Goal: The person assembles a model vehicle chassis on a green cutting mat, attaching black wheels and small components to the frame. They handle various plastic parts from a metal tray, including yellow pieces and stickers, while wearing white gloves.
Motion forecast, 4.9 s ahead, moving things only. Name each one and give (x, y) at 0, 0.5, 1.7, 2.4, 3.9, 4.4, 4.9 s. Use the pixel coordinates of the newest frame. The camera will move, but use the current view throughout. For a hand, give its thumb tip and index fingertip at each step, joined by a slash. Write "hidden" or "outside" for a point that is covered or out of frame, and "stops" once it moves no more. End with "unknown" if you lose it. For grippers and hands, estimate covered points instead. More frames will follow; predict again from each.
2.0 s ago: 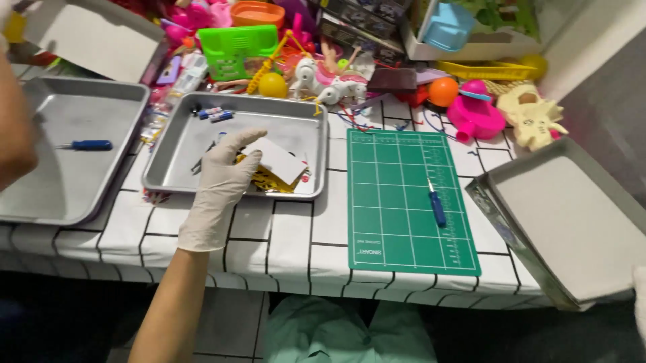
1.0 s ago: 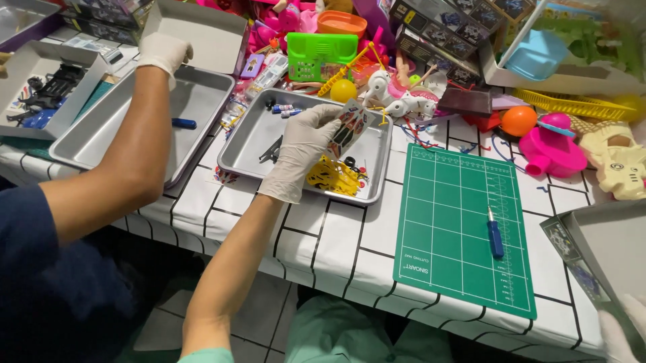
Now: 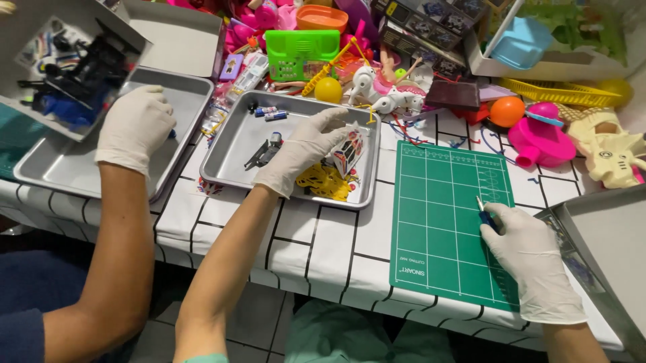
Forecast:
black model car chassis: (259, 154) (259, 154) (290, 164) (292, 140) (433, 222) (429, 226) (429, 226)
left hand: (353, 130)/(353, 108) (273, 159)/(279, 143) (279, 191)/(290, 153) (267, 145)/(268, 129) (301, 170)/(300, 161) (312, 179)/(316, 153) (318, 165)/(320, 144)
right hand: (485, 225)/(486, 207) (487, 217)/(501, 200) (445, 181)/(443, 171) (459, 175)/(455, 167) (448, 191)/(435, 182) (449, 184)/(443, 175) (451, 180)/(445, 172)

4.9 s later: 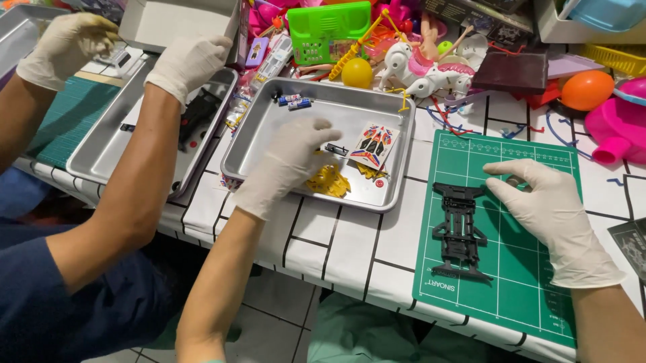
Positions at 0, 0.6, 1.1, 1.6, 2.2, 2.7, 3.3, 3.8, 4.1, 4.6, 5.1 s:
thin metal axle: hidden hidden hidden hidden hidden (441, 199) (464, 185) (483, 174) (495, 166) (506, 162) (500, 170)
small black wheel hub: hidden hidden hidden hidden hidden hidden hidden (333, 123) (456, 155) (488, 156) (486, 162)
left hand: (337, 160)/(340, 136) (372, 147)/(364, 146) (372, 164)/(381, 168) (388, 160)/(386, 157) (389, 161)/(402, 165) (451, 192)/(441, 194) (328, 139)/(313, 144) (334, 128)/(341, 119) (453, 156)/(466, 142) (492, 157)/(500, 140) (491, 163)/(498, 145)
right hand: (491, 181)/(485, 171) (496, 180)/(489, 171) (499, 181)/(491, 170) (496, 182)/(488, 172) (468, 196)/(461, 182) (453, 213)/(447, 198) (471, 194)/(472, 189) (486, 183)/(478, 175) (503, 177)/(501, 166) (520, 163)/(510, 156) (513, 172)/(501, 168)

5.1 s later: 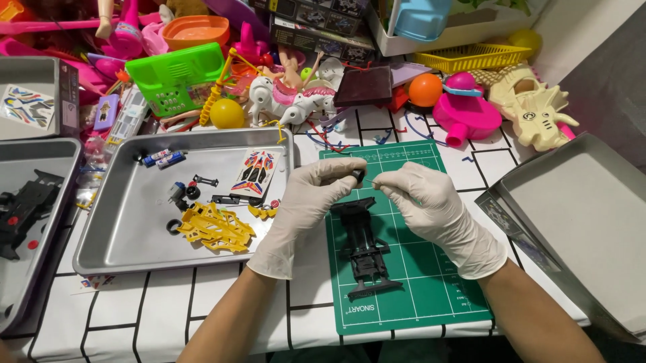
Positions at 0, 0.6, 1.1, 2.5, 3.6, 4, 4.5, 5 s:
thin metal axle: (369, 182) (371, 185) (371, 184) (370, 189) (366, 195) hidden hidden hidden
small black wheel hub: (358, 175) (361, 178) (361, 179) (361, 182) (359, 192) (362, 193) (363, 188) (357, 181)
left hand: (362, 176)/(363, 157) (366, 180)/(367, 161) (367, 183)/(368, 162) (362, 180)/(364, 163) (364, 191)/(362, 178) (365, 193)/(364, 178) (360, 195)/(360, 178) (355, 193)/(355, 164)
right hand: (380, 180)/(369, 179) (383, 182)/(369, 181) (381, 182)/(368, 182) (381, 186)/(369, 186) (373, 192)/(363, 192) (372, 192)/(363, 192) (376, 195)/(368, 188) (376, 190)/(368, 183)

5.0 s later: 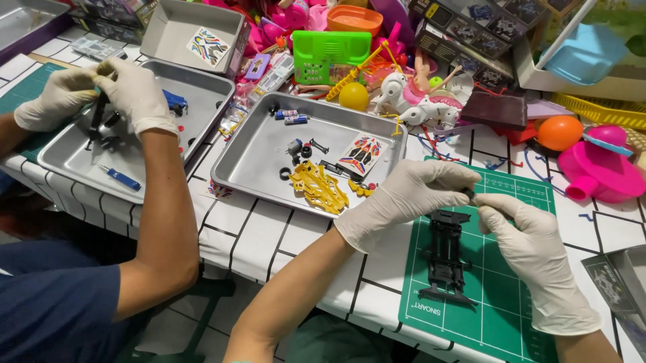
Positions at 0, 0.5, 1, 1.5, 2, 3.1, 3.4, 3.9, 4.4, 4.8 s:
small black wheel hub: (469, 194) (475, 194) (480, 195) (484, 197) (481, 197) (474, 199) (470, 201) (498, 191) (489, 202) (491, 206)
black rubber tire: (285, 173) (285, 173) hidden hidden hidden (286, 172) (316, 155) (465, 179) (480, 193) (488, 202)
left hand: (467, 202)/(475, 177) (468, 215)/(477, 201) (331, 141)/(331, 141) (315, 156)/(312, 153) (314, 158)/(314, 151) (282, 180)/(289, 168) (305, 158)/(311, 148) (463, 184)/(481, 166) (482, 198)/(486, 175) (492, 209)/(495, 185)
right hand: (484, 210)/(475, 200) (475, 214)/(467, 217) (489, 208)/(480, 204) (493, 210)/(485, 206) (490, 209)/(482, 205) (483, 209)/(477, 206) (479, 211)/(473, 207) (504, 199)/(500, 193) (494, 210)/(491, 201) (495, 208)/(495, 199)

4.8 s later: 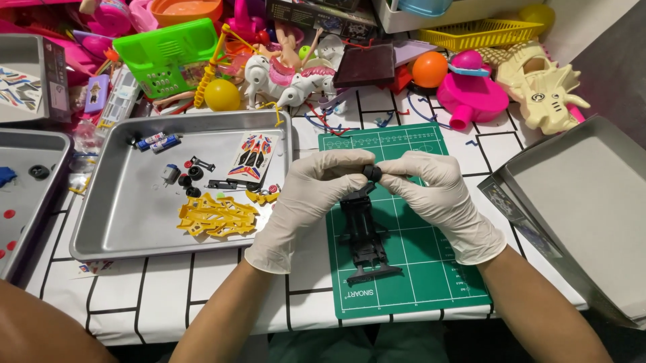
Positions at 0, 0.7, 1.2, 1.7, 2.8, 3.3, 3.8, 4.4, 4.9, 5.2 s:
small black wheel hub: (374, 173) (372, 182) (372, 182) (371, 191) (370, 182) (369, 181) (369, 177) (369, 181) stops
black rubber tire: (368, 172) (368, 181) (369, 182) (368, 190) (367, 181) (367, 181) (367, 177) (367, 181) stops
left hand: (374, 177)/(371, 152) (374, 185)/(364, 166) (378, 187)/(369, 168) (376, 191)/(370, 173) (371, 189)/(364, 165) (373, 188)/(367, 164) (373, 186)/(366, 163) (373, 186)/(365, 163) (372, 189)/(365, 165) (376, 191)/(371, 169)
right hand: (379, 174)/(375, 166) (374, 176)/(370, 179) (374, 179)/(369, 181) (374, 184)/(369, 186) (375, 175)/(364, 171) (371, 175)/(367, 176) (370, 179)/(368, 178) (372, 177)/(365, 184) (374, 178)/(367, 184) (376, 186)/(371, 192)

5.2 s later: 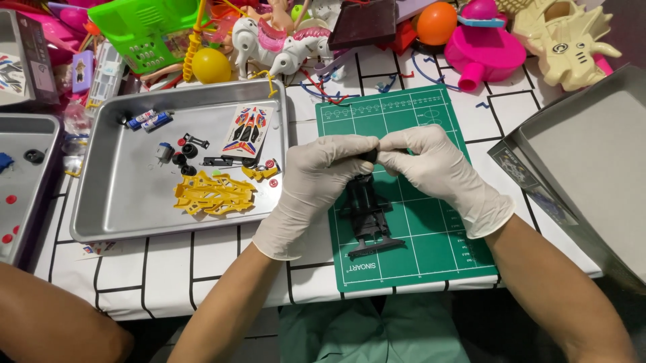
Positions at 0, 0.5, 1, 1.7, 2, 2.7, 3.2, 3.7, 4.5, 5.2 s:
right hand: (379, 157)/(373, 164) (372, 151)/(369, 156) (379, 139)/(373, 145) (381, 144)/(368, 150) (376, 147)/(376, 155) (376, 151)/(373, 156) (373, 155)/(369, 159) (385, 152)/(381, 154) (381, 159)/(377, 161) (382, 153)/(373, 155)

